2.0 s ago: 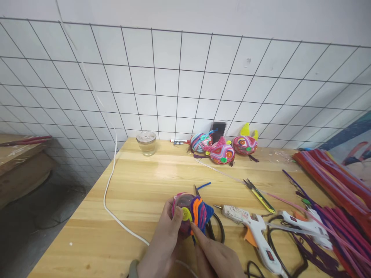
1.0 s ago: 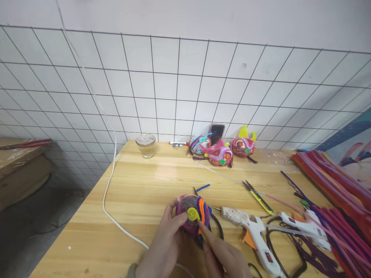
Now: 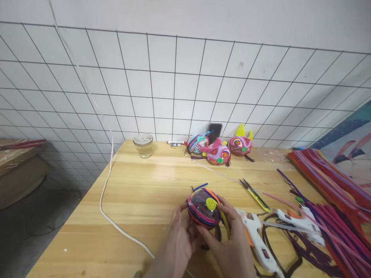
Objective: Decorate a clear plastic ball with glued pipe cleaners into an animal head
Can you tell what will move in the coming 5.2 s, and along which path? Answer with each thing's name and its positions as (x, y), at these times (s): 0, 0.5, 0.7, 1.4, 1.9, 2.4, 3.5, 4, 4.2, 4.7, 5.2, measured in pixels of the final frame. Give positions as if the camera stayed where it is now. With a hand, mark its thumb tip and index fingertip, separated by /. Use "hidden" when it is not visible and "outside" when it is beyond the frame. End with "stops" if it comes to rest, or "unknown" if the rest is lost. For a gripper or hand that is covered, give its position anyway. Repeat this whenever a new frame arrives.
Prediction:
plastic ball decorated with pipe cleaners: (203, 208) (216, 205) (217, 205) (218, 209) (219, 209) (218, 208) (217, 209) (216, 208) (215, 209) (206, 220) (203, 223)
yellow pipe cleaner: (212, 204) (229, 204) (230, 204) (230, 208) (231, 208) (229, 208) (228, 208) (226, 207) (224, 208) (212, 218) (208, 222)
left hand: (181, 207)/(191, 203) (183, 204)/(181, 227) (186, 205)/(184, 223) (186, 211)/(179, 206) (174, 197)/(172, 195) (173, 197)/(169, 206) (176, 198)/(172, 204) (181, 205)/(174, 201) (178, 200)/(174, 202) (191, 222)/(189, 230) (184, 211)/(181, 208)
right hand: (205, 221)/(216, 206) (220, 220)/(233, 203) (218, 220)/(232, 203) (222, 224)/(233, 206) (222, 224)/(234, 206) (222, 223)/(232, 204) (221, 222)/(231, 204) (221, 221)/(230, 203) (219, 223)/(228, 204) (209, 233)/(216, 214) (204, 239)/(212, 217)

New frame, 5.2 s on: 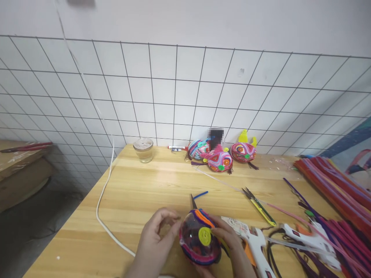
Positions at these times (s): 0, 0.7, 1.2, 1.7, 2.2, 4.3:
plastic ball decorated with pipe cleaners: (200, 237) (189, 245) (190, 245) (192, 246) (191, 245) (181, 233)
yellow pipe cleaner: (205, 236) (190, 252) (191, 253) (194, 245) (194, 247) (226, 231)
left hand: (180, 222)/(178, 219) (188, 251)/(189, 212) (186, 245)/(189, 212) (175, 212)/(178, 216) (178, 221)/(182, 215) (180, 223)/(181, 209)
right hand: (201, 254)/(209, 231) (198, 266)/(193, 246) (198, 264)/(194, 245) (191, 258)/(191, 237) (192, 252)/(191, 231) (254, 242)/(229, 228)

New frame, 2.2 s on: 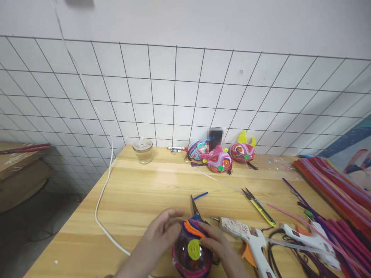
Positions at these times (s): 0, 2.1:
plastic ball decorated with pipe cleaners: (192, 247) (181, 235)
yellow pipe cleaner: (195, 249) (227, 232)
right hand: (192, 254)/(191, 233) (255, 244)/(229, 230)

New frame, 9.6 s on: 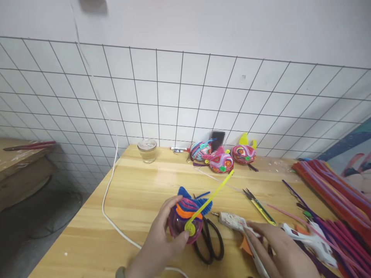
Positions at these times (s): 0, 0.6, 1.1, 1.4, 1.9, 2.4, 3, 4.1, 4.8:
yellow pipe cleaner: (204, 206) (196, 227) (192, 226) (190, 225) (189, 223) (188, 220) stops
left hand: (186, 230)/(182, 199) (189, 232)/(185, 202) (188, 228)/(185, 200) (187, 225)/(182, 199) (185, 223)/(179, 197) (186, 218)/(178, 198) (183, 215)/(176, 202) (185, 219)/(175, 201) (185, 218)/(174, 203)
right hand: (249, 236)/(249, 230) (223, 238)/(207, 224) (215, 250)/(200, 230) (210, 250)/(197, 230) (206, 248)/(194, 231) (202, 244)/(192, 229) (205, 241)/(193, 225) stops

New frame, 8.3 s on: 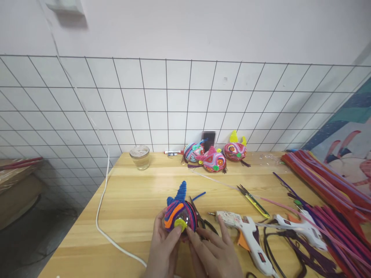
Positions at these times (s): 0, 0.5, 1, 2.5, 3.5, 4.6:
plastic ball decorated with pipe cleaners: (180, 219) (178, 217) (178, 217) (177, 218) (177, 217) (173, 220)
yellow pipe cleaner: (181, 224) (180, 223) (179, 223) (178, 226) (179, 223) (173, 225)
left hand: (181, 222)/(171, 208) (178, 220)/(165, 210) (177, 219)/(164, 210) (180, 221)/(168, 205) (176, 218)/(170, 203) (167, 213)/(166, 208)
right hand: (199, 243)/(185, 229) (198, 244)/(185, 228) (196, 244)/(184, 228) (196, 244)/(183, 233) (198, 245)/(184, 231) (192, 248)/(179, 233)

